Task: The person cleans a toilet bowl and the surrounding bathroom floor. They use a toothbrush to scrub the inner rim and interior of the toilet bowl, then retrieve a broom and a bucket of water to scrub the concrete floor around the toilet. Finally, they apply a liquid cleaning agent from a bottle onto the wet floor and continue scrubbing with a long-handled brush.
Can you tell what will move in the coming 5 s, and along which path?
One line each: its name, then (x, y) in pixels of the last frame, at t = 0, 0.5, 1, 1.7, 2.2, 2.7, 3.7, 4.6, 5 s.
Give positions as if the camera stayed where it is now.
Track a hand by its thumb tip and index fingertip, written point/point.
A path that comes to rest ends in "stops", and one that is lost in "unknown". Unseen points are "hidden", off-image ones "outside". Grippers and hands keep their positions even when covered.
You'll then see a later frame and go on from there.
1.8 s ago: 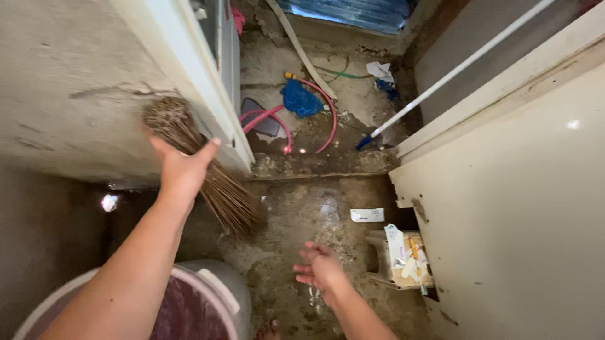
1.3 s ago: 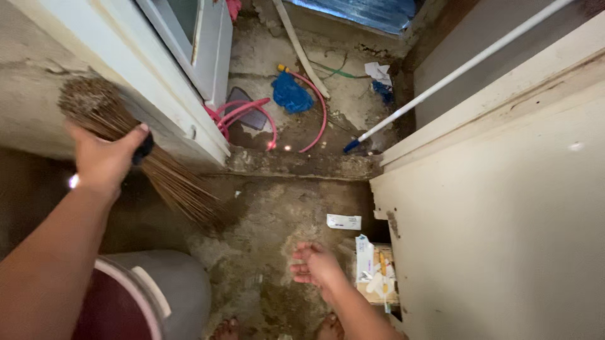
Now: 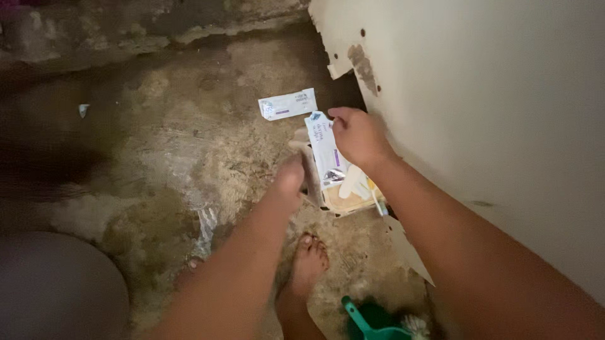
beige plastic stool: (338, 175) (310, 162) (204, 156) (196, 147) (181, 142) (182, 101) (204, 81) stops
white sachet with purple print: (287, 104) (287, 104) (281, 104) (286, 83) (212, 75) stops
yellow and white toothbrush: (372, 189) (372, 189) (372, 189) (372, 189) (372, 189) (149, 108) (153, 179) outside outside
left hand: (296, 155)/(304, 159) (243, 139)/(268, 141) (111, 113)/(153, 122) (91, 127)/(127, 128) (144, 151)/(117, 149) (166, 125)/(162, 130) (166, 178)/(177, 184) outside outside
right hand: (336, 122)/(331, 115) (317, 112)/(311, 100) (303, 105)/(299, 96) (281, 90)/(291, 85) (255, 121)/(275, 112) (255, 49)/(240, 62) (184, 194)/(188, 201) outside outside

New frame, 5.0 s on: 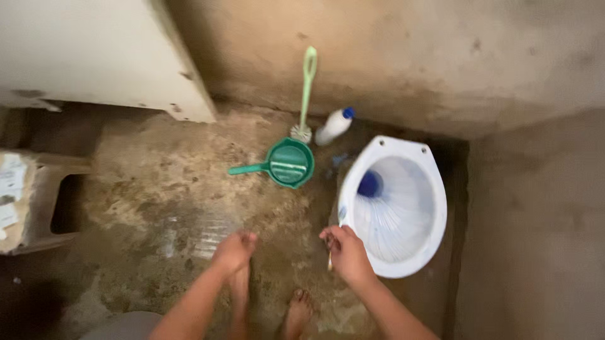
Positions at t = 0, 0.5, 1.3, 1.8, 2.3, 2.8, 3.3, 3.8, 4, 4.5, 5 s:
yellow and white toothbrush: (331, 255) (317, 194) (296, 176) (284, 166) stops
white Tuff cleaner bottle: (334, 127) (334, 127) (341, 123) (333, 132) (426, 123) (500, 163) (493, 152) (603, 153) outside outside outside
blue bottle cap: (349, 113) (349, 113) hidden hidden hidden (590, 86) outside outside outside outside hidden
left hand: (254, 236)/(248, 235) (273, 170)/(273, 169) (341, 129)/(347, 112) (335, 124)/(339, 114) (446, 101)/(469, 92) outside outside outside outside unknown
right hand: (333, 242)/(324, 232) (317, 205)/(319, 199) (353, 145)/(356, 137) (381, 169)/(382, 156) (425, 160)/(479, 107) (503, 165)/(552, 132) (516, 128)/(575, 122) outside outside outside unknown

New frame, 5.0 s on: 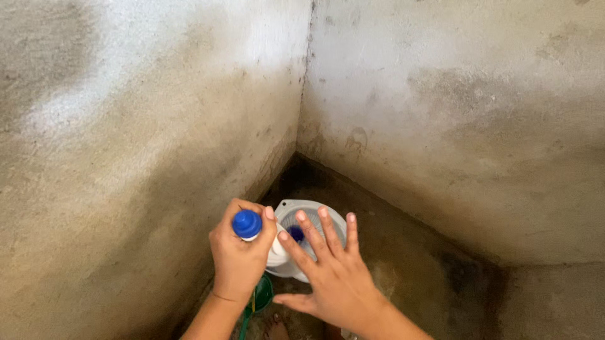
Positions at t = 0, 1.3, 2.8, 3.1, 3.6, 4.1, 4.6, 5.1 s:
white Tuff cleaner bottle: (276, 251) outside outside outside outside outside outside outside
blue bottle cap: (247, 224) (370, 305) outside outside outside outside outside outside
left hand: (270, 209)/(260, 217) (408, 299)/(393, 307) outside outside outside outside outside outside
right hand: (278, 298)/(284, 233) outside outside outside outside outside outside outside

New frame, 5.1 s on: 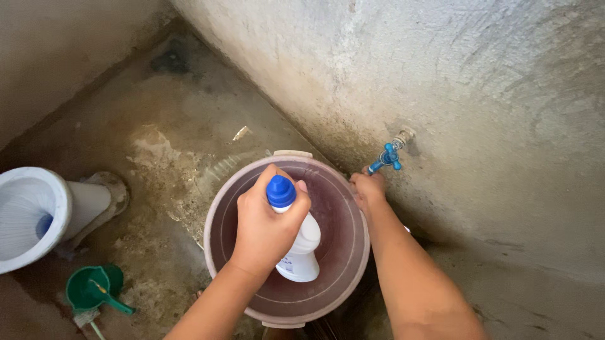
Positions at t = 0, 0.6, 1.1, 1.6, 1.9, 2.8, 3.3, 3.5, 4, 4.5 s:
white Tuff cleaner bottle: (301, 246) (245, 264) outside outside outside outside outside outside outside outside
blue bottle cap: (281, 191) (208, 204) outside outside outside outside outside outside outside outside
left hand: (304, 186)/(289, 198) (236, 193)/(221, 210) outside outside outside outside outside outside outside outside
right hand: (353, 175)/(362, 169) (335, 185)/(337, 181) (109, 193)/(118, 183) outside outside outside outside outside outside outside

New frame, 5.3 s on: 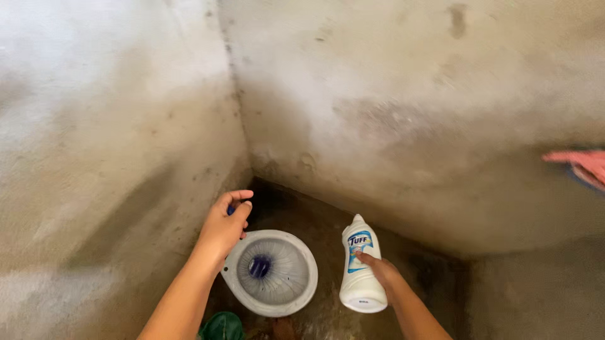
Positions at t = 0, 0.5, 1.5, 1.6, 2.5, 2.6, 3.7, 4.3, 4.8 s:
white Tuff cleaner bottle: (362, 265) (397, 334) outside outside outside outside outside outside outside
blue bottle cap: (232, 209) (265, 222) (346, 245) (349, 243) (439, 272) (456, 278) (529, 258) (550, 339) (518, 300)
left hand: (249, 205)/(252, 196) (283, 222)/(289, 213) (366, 255)/(370, 245) (369, 250)/(372, 241) (462, 283)/(460, 271) (477, 290)/(476, 278) (545, 275)/(545, 273) outside (533, 319)/(534, 316)
right hand: (358, 255)/(357, 265) (399, 321)/(393, 330) outside outside outside outside outside outside outside

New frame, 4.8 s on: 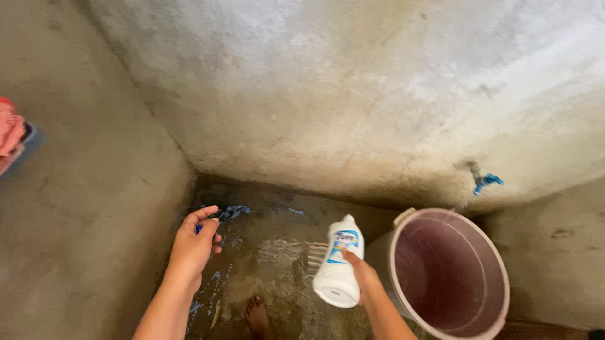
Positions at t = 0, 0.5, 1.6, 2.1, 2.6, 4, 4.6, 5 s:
white Tuff cleaner bottle: (340, 263) (292, 237) (377, 259) (393, 301) (396, 330) outside outside outside
blue bottle cap: (199, 229) (156, 223) outside outside outside outside outside outside
left hand: (215, 221)/(215, 210) (173, 213)/(173, 204) outside outside outside outside outside outside
right hand: (343, 251)/(339, 259) (292, 227)/(294, 235) (370, 256)/(369, 255) (390, 305)/(385, 293) (395, 321)/(392, 332) outside outside outside

